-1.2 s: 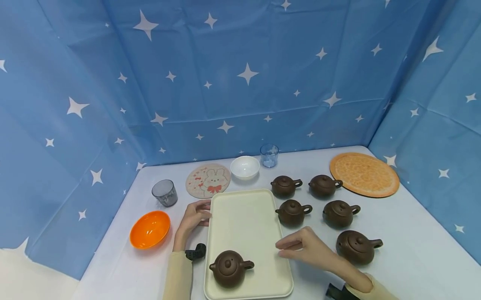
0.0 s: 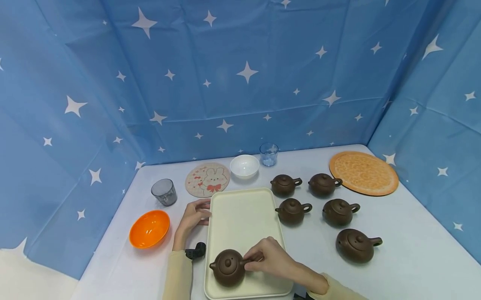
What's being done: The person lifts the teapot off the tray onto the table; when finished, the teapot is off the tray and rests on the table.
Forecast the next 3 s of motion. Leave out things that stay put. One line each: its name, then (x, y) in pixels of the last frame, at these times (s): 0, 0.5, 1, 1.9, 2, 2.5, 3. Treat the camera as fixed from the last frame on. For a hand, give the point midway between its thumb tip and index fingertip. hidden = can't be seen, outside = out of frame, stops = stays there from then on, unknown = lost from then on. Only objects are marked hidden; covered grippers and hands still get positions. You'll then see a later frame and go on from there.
brown clay teapot: (229, 268) (229, 267) (232, 267) (289, 245) (294, 245) (301, 245) (302, 246)
right hand: (247, 267) (246, 266) (251, 262) (308, 240) (312, 240) (319, 241) (319, 244)

